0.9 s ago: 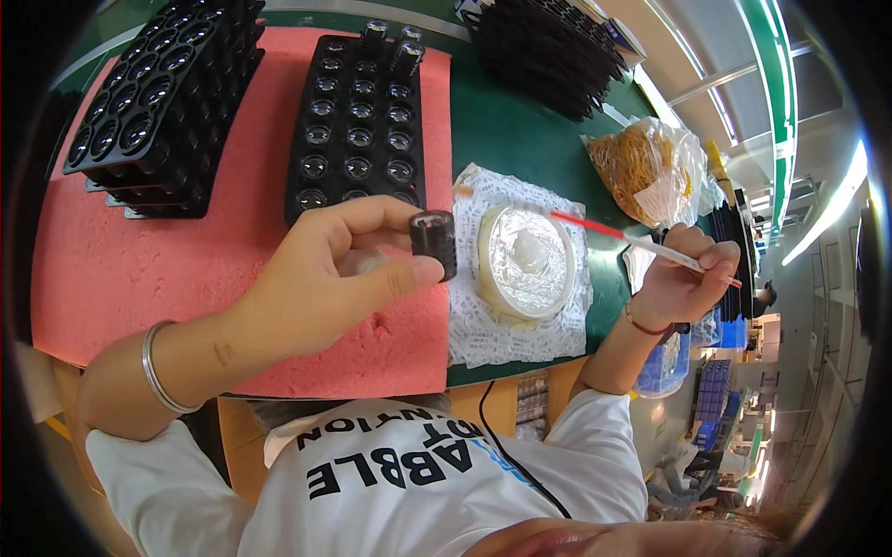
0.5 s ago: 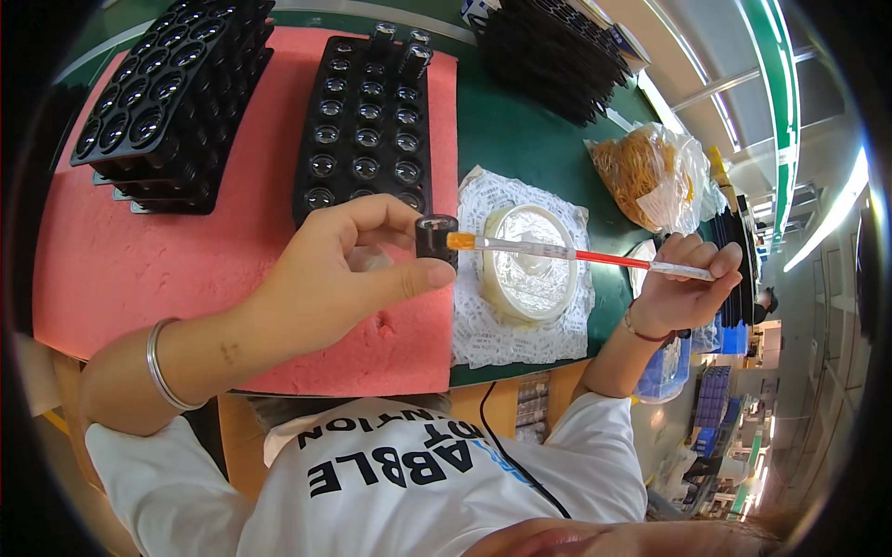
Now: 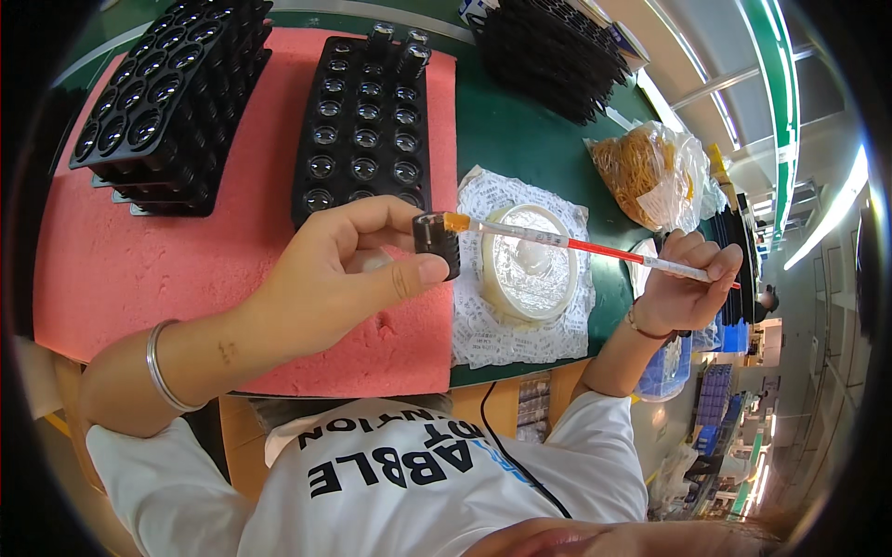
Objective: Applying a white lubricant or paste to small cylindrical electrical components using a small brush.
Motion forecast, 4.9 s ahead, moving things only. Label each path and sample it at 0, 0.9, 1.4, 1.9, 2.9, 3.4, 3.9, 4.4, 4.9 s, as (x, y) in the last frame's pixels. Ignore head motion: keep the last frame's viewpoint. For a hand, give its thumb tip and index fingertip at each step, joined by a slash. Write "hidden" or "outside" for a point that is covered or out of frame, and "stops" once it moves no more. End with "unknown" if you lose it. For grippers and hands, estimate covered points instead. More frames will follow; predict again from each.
thin red and white brush: (596, 248) (588, 262) (596, 257) (620, 214) (632, 196) (637, 204) (648, 213) (648, 284) (630, 293)
small black cylindrical component: (436, 245) (428, 240) (440, 249) (447, 251) outside hidden hidden hidden hidden
small black cylindrical component: (379, 40) (379, 40) (379, 40) (379, 40) (379, 40) (379, 40) (371, 39) (445, 134) (433, 316)
left hand: (440, 267)/(438, 240) (437, 278)/(417, 242) (428, 289)/(435, 241) (413, 301)/(421, 230) outside outside (372, 45)/(351, 28) (435, 150)/(431, 108) (416, 326)/(437, 295)
right hand: (738, 278)/(712, 271) (736, 281)/(708, 276) (738, 268)/(710, 264) (746, 257)/(720, 254) (732, 260)/(707, 250) (731, 267)/(708, 253) (741, 279)/(715, 261) (758, 297)/(721, 288) (753, 337)/(713, 308)

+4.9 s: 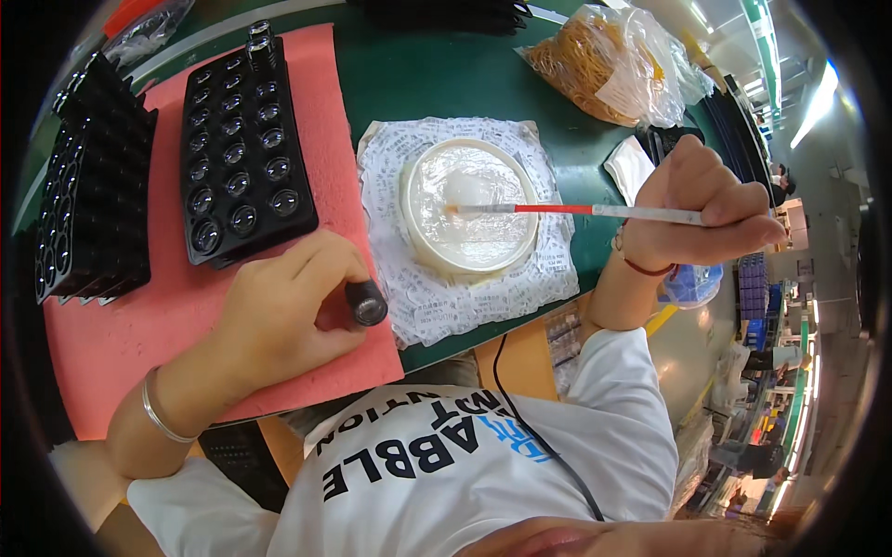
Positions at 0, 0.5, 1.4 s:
thin red and white brush: (596, 210) (576, 174) (537, 164)
small black cylindrical component: (365, 302) (360, 236) (339, 220)
left hand: (352, 317)/(351, 282) (358, 281)/(353, 246) (335, 249)/(342, 214)
right hand: (776, 242)/(714, 209) (775, 166)/(728, 161) (755, 153)/(704, 151)

